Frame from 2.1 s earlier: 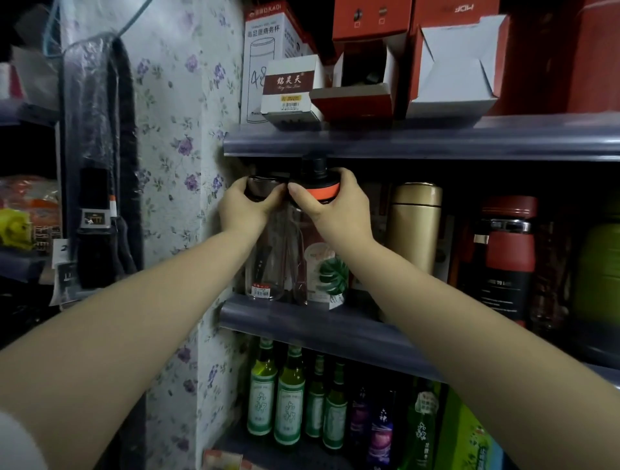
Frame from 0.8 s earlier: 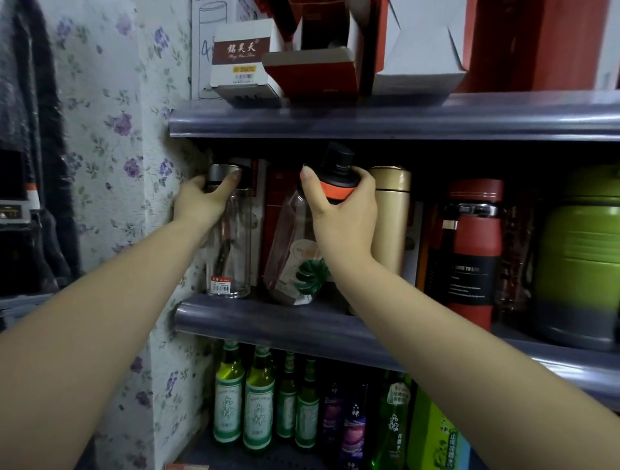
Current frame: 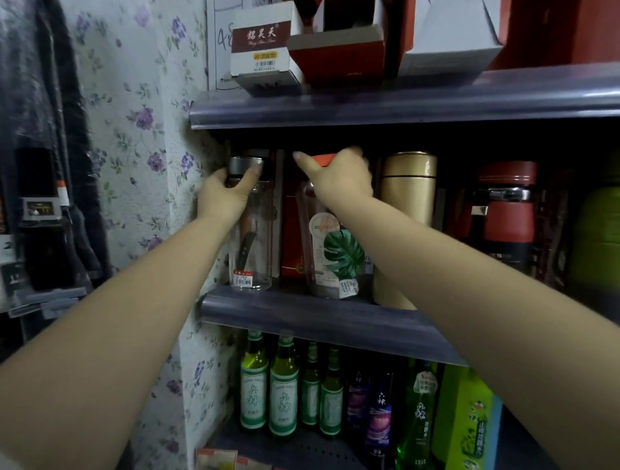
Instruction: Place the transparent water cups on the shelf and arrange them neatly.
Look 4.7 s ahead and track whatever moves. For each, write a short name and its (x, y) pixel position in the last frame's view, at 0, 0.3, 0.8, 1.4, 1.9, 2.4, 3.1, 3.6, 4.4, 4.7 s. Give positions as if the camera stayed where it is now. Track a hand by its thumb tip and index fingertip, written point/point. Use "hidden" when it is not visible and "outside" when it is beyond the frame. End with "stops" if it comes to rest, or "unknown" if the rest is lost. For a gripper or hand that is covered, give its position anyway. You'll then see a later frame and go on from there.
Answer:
clear leaf-print bottle with orange lid: (329, 228) (315, 225) (318, 229) (317, 225) (313, 224) (305, 222) stops
red vacuum bottle with black label: (502, 235) (502, 235) (502, 235) (502, 235) (502, 235) (502, 235) (497, 241) (494, 237) (495, 237) (490, 238)
left hand: (256, 163)/(244, 175) (256, 163)/(248, 174) (256, 167)/(246, 170) (275, 243)/(239, 229) (278, 236)/(237, 234) (417, 243)/(383, 200) (421, 249)/(366, 211) (405, 250)/(379, 222) (421, 255)/(385, 230) (426, 256)/(385, 231)
right hand: (290, 149)/(337, 160) (300, 140)/(351, 154) (289, 204)/(357, 175) (298, 257)/(333, 244) (293, 252)/(348, 238) (477, 254)/(520, 222) (467, 262)/(506, 248) (469, 272)/(506, 246) (484, 260)/(503, 254) (467, 261)/(500, 262)

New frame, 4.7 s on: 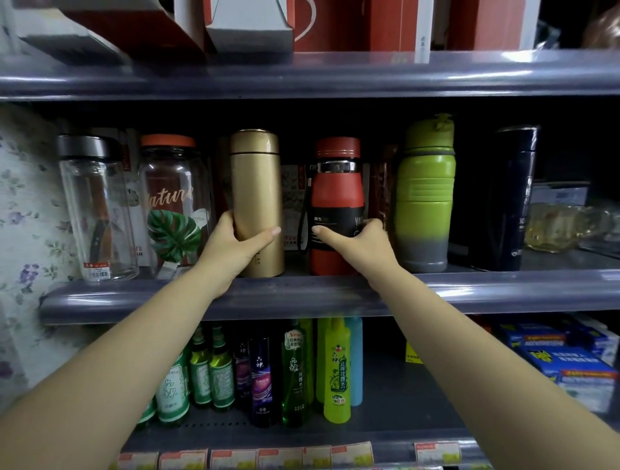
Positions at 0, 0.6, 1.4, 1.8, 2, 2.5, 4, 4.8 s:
left hand: (279, 227)/(251, 208) (278, 227)/(252, 207) (278, 227)/(252, 208) (279, 227)/(252, 209) (278, 228)/(252, 209) (279, 229)/(251, 208) (463, 235)/(391, 195) (460, 234)/(395, 200)
right hand: (313, 228)/(349, 227) (312, 237)/(354, 222) (312, 243)/(355, 217) (310, 243)/(353, 223) (307, 244)/(356, 224) (307, 245)/(355, 225) (474, 234)/(513, 210) (475, 232)/(516, 209)

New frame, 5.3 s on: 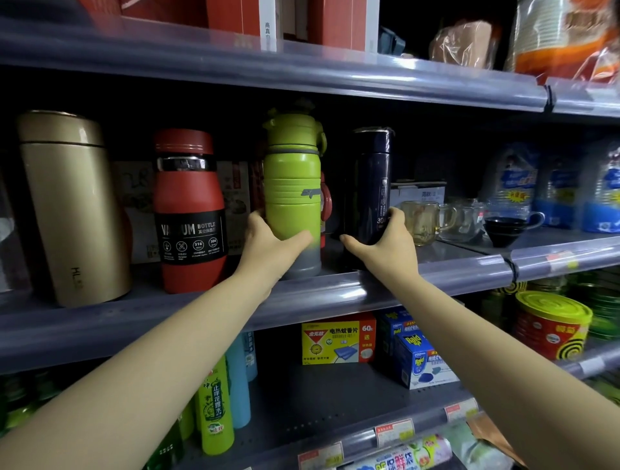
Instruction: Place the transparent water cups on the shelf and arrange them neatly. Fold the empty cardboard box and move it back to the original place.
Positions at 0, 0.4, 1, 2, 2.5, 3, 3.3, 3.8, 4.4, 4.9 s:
left hand: (314, 231)/(274, 211) (320, 232)/(266, 205) (318, 234)/(261, 201) (314, 235)/(258, 205) (303, 261)/(251, 220) outside/(124, 411) outside unknown
right hand: (343, 234)/(380, 209) (343, 233)/(380, 210) (343, 232)/(381, 208) (336, 237)/(373, 220) (339, 239)/(374, 208) (325, 264)/(335, 231) outside unknown

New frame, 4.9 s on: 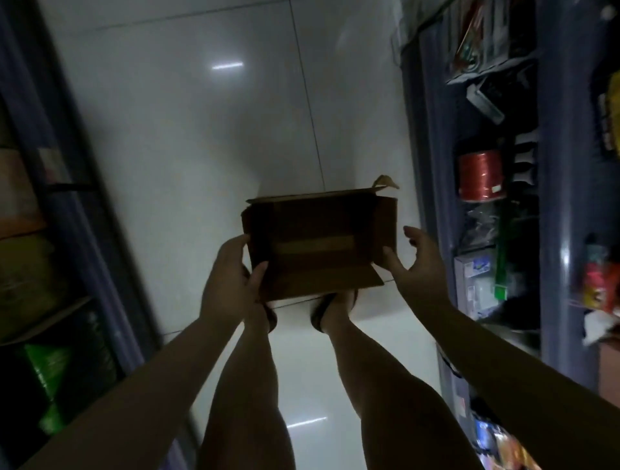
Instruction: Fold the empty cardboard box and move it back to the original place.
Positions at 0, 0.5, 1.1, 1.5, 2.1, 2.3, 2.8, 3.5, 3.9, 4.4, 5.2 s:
brown cardboard box: (320, 243) (320, 230) (293, 167) (288, 167) (286, 160) (287, 160) (289, 169) (294, 186) (294, 201) (293, 203) (301, 204)
left hand: (266, 260)/(249, 235) (275, 222)/(264, 188) (260, 151)/(252, 123) (247, 146)/(240, 127) (237, 133)/(208, 101) (239, 131)/(206, 98) (218, 133)/(232, 131) (254, 170)/(247, 142) (306, 167)/(309, 123) (307, 166)/(311, 135) (288, 165)/(274, 138)
right hand: (384, 250)/(403, 228) (381, 214)/(384, 201) (350, 136)/(351, 116) (326, 149)/(334, 119) (334, 134)/(348, 97) (334, 126)/(359, 89) (327, 142)/(347, 114) (331, 146)/(339, 119) (316, 158)/(314, 133) (318, 161)/(313, 146) (330, 147)/(331, 133)

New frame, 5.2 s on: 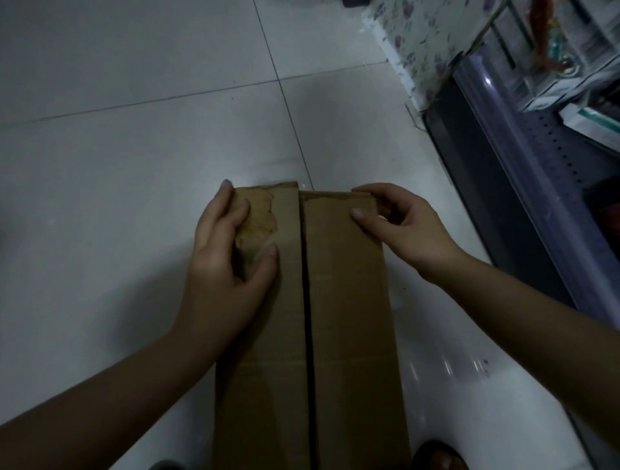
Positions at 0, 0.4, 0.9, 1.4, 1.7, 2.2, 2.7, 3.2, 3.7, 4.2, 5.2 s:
brown cardboard box: (308, 329) (319, 326) (348, 320) (320, 284) (267, 235) (302, 239) (297, 224) hidden hidden hidden hidden
left hand: (276, 248)/(248, 201) (276, 213)/(264, 208) (296, 216)/(294, 176) (242, 202)/(227, 176) (162, 189)/(139, 180) (188, 227)/(177, 213) (186, 205)/(178, 169) unknown
right hand: (355, 211)/(353, 191) (348, 207)/(349, 180) (320, 193)/(324, 165) (332, 219)/(344, 171) (359, 201)/(372, 178) (399, 188)/(392, 172) (412, 184)/(394, 182) outside unknown

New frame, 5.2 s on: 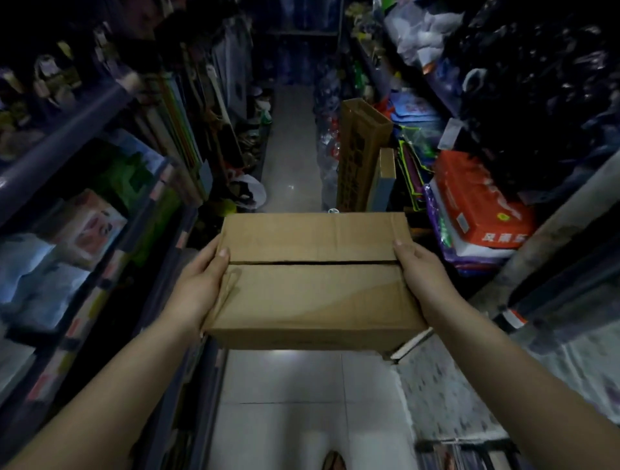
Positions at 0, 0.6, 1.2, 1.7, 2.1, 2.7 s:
brown cardboard box: (315, 276) (278, 162) (275, 192) (284, 265) (286, 285) (287, 281)
left hand: (226, 244)/(225, 230) (227, 150)/(228, 146) (240, 189)/(236, 186) (258, 261)/(255, 257) (263, 283)/(260, 279) (266, 277)/(263, 272)
right hand: (398, 236)/(387, 238) (329, 145)/(325, 150) (310, 186)/(309, 189) (311, 261)/(309, 265) (310, 278)/(309, 280) (310, 270)/(314, 269)

